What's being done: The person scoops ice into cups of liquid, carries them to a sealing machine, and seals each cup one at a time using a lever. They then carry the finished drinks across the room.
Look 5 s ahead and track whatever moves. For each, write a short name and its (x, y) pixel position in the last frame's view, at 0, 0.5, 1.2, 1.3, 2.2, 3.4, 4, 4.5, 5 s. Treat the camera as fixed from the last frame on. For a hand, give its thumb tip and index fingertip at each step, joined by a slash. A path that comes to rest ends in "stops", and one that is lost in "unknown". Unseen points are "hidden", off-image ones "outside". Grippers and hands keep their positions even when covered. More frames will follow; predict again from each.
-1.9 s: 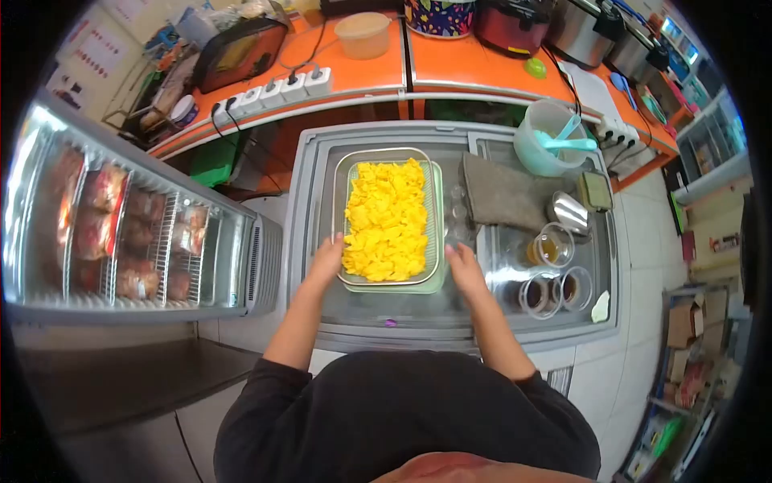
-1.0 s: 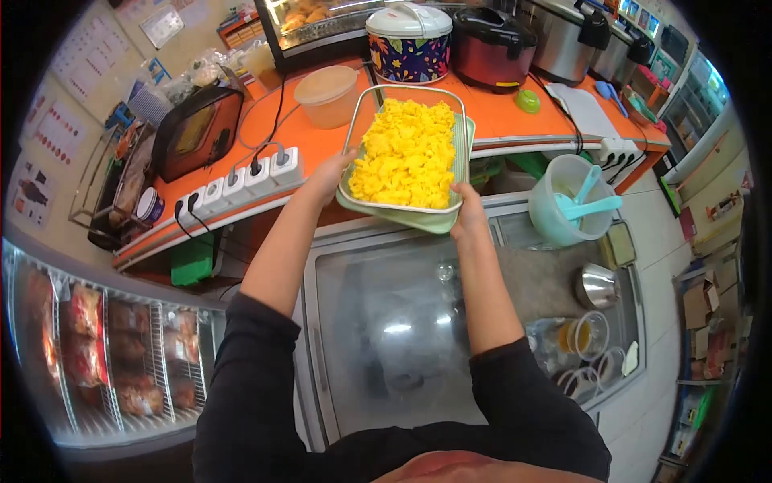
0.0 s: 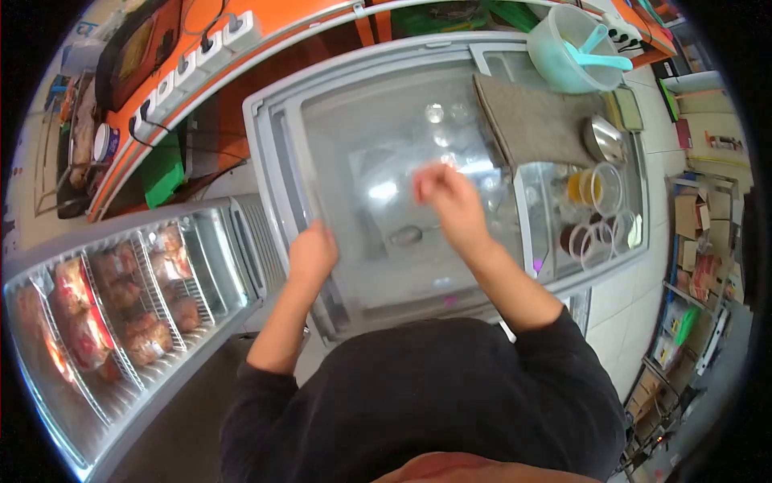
sliding glass freezer lid: (404, 193) (540, 165) stops
metal ice scoop: (409, 234) (409, 234) hidden hidden hidden (407, 228) (609, 267) (623, 263) (502, 222)
clear plastic bag of ice: hidden (405, 217) (403, 200) (402, 199) (401, 202) stops
left hand: (329, 233)/(320, 235) (419, 203)/(424, 195) (398, 270)/(395, 267) (399, 271)/(397, 268) (408, 273)/(404, 266) (360, 254)/(357, 237) (578, 283)/(585, 223) (584, 270)/(593, 229) (316, 279)/(287, 260)
right hand: (422, 183)/(417, 182) (413, 273)/(415, 269) (418, 240)/(419, 233) (419, 249)/(419, 243) (416, 248)/(414, 243) (430, 240)/(422, 231) (627, 287)/(618, 273) (644, 276)/(648, 256) (424, 218)/(426, 203)

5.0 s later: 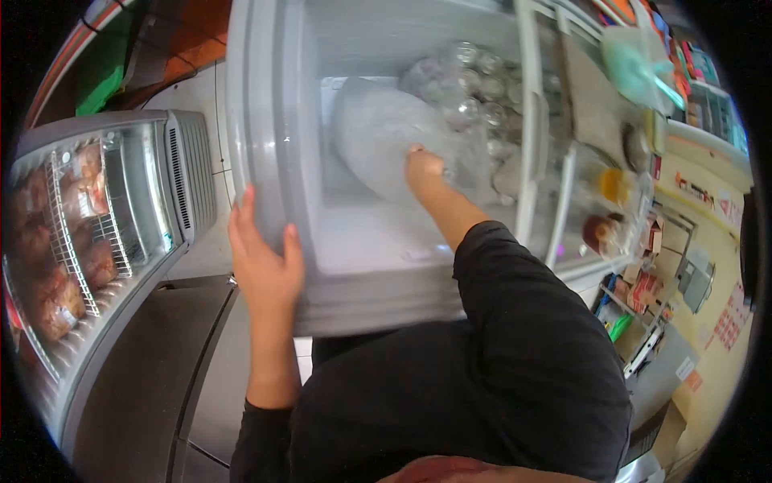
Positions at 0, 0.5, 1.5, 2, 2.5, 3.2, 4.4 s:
metal ice scoop: (537, 193) (429, 148) (397, 187) (384, 203) (397, 165) (663, 212) hidden
left hand: (289, 227)/(247, 190) (290, 230)/(251, 187) (288, 237)/(242, 196) (287, 238)/(247, 196) (288, 227)/(248, 185) (641, 221)/(665, 167) (276, 171)/(223, 140)
right hand: (417, 165)/(420, 148) (435, 163)/(446, 156) (391, 167)/(388, 163) (398, 204)/(386, 191) (414, 181)/(399, 173) (671, 232)/(665, 228) (395, 166)/(396, 163)

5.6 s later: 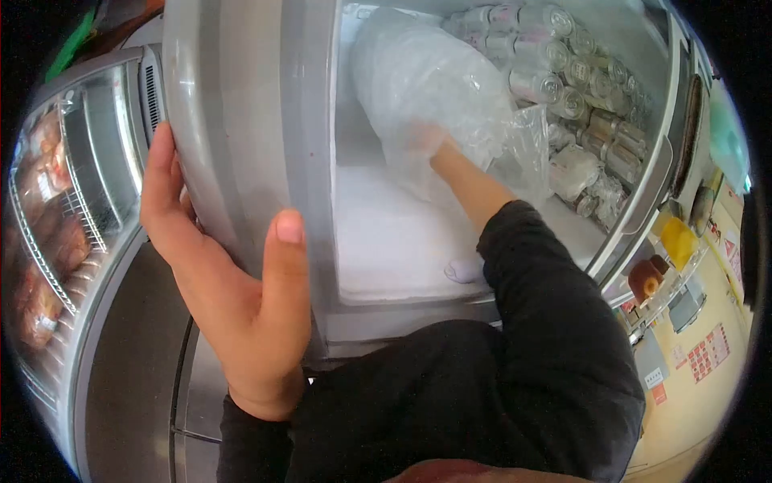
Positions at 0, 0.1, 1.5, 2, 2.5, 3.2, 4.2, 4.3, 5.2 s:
metal ice scoop: hidden hidden (670, 297) (484, 159) (452, 159) (420, 159) (677, 319) (674, 298) (673, 293)
left hand: (279, 201)/(169, 122) (281, 201)/(171, 127) (491, 258)/(560, 215) (313, 297)/(226, 261) (320, 294)/(229, 255) (318, 293)/(230, 252) (660, 335)/(693, 326) (658, 334)/(684, 327) (631, 340)/(661, 325)
right hand: (414, 140)/(414, 131) (421, 150)/(418, 140) (674, 317)/(670, 318) (504, 185)/(505, 159) (432, 152)/(429, 143) (435, 161)/(427, 155) (674, 332)/(672, 325) (675, 313)/(674, 304) (672, 312)/(675, 301)

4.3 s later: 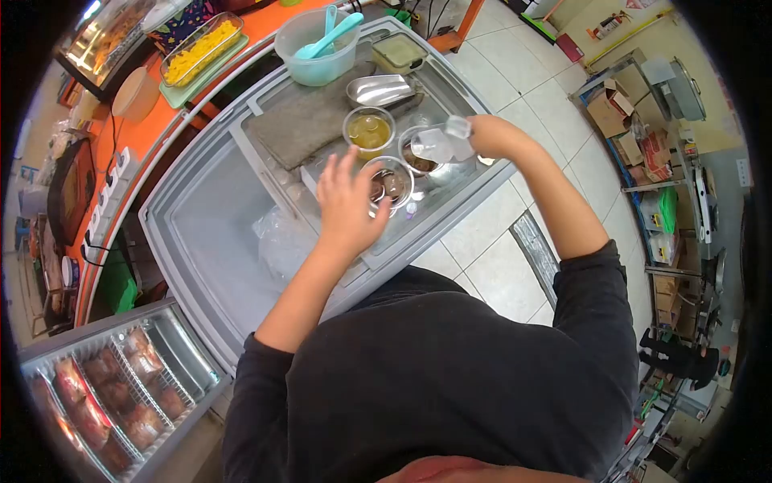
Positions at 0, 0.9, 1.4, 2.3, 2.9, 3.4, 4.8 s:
metal ice scoop: (442, 145) (427, 148) (420, 105) (322, 241) (300, 277) (261, 225) hidden
left hand: (382, 201)/(376, 164) (301, 250)/(286, 226) (233, 296)/(213, 282) (217, 332)/(196, 328) (213, 327)/(193, 323) (208, 324)/(190, 322) (285, 303)/(286, 300)
right hand: (470, 142)/(469, 138) (462, 148)/(460, 138) (440, 131)/(444, 112) (306, 264)/(306, 259) (307, 274)/(300, 274) (275, 220)/(258, 210) (308, 264)/(309, 258)

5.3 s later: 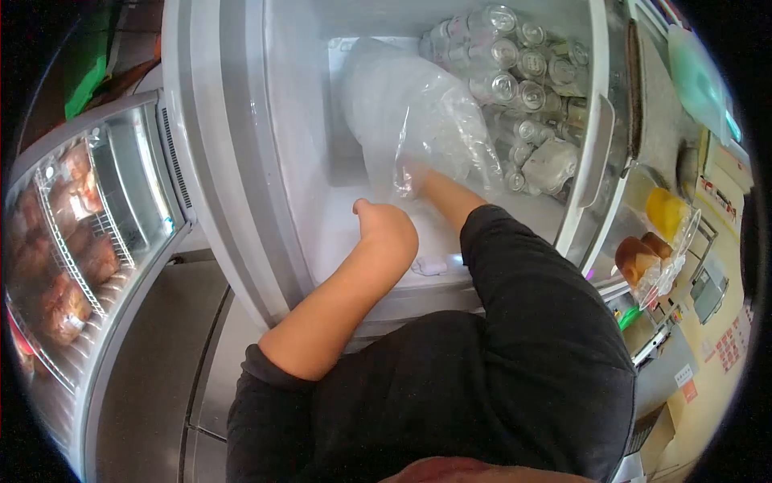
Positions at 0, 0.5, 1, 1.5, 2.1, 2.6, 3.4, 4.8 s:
metal ice scoop: (405, 181) (414, 197) (668, 298) (651, 286) (656, 267) (690, 310) hidden (684, 269)
left hand: (390, 239)/(387, 241) (251, 224)/(250, 183) (252, 217)/(186, 175) (248, 219)/(185, 179) (233, 204)/(179, 161) (446, 237)/(446, 175) (653, 288)/(661, 276) (687, 278)/(691, 269)
right hand: (400, 179)/(393, 165) (447, 203)/(428, 173) (664, 321)/(678, 301) (645, 316)/(654, 304) (651, 302)/(662, 289) (694, 329)/(702, 315) (688, 312)/(692, 304) (696, 280)/(697, 263)

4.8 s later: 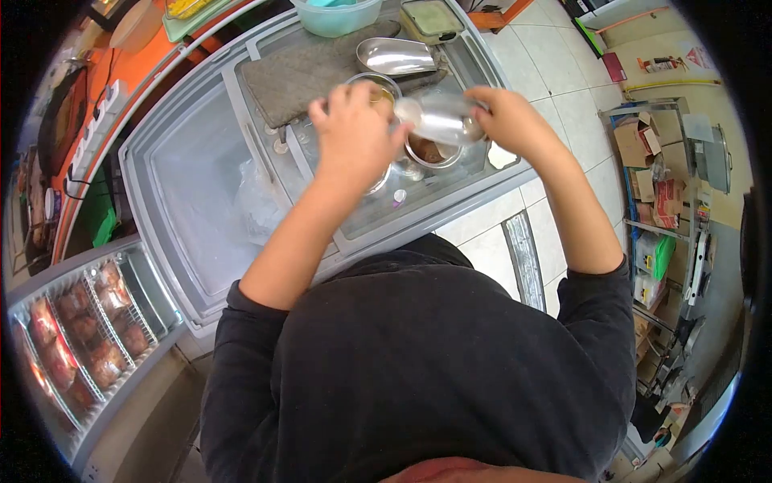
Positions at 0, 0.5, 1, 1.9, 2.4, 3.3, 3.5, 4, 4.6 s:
metal ice scoop: (437, 122) (379, 70) (362, 96) (368, 145) (252, 217) (281, 228) (264, 231) (208, 225) (397, 161)
left hand: (401, 125)/(386, 116) (316, 166)/(297, 147) (345, 198)/(316, 162) (335, 197)/(305, 161) (177, 293)/(169, 295) (185, 298)/(181, 294) (180, 292)/(178, 289) stops
right hand: (473, 110)/(465, 98) (426, 74)/(423, 60) (410, 110)/(381, 91) (407, 138)/(399, 111) (255, 217)/(264, 212) (287, 226)/(280, 223) (274, 222)/(265, 218) (202, 232)/(225, 205) (388, 175)/(427, 155)

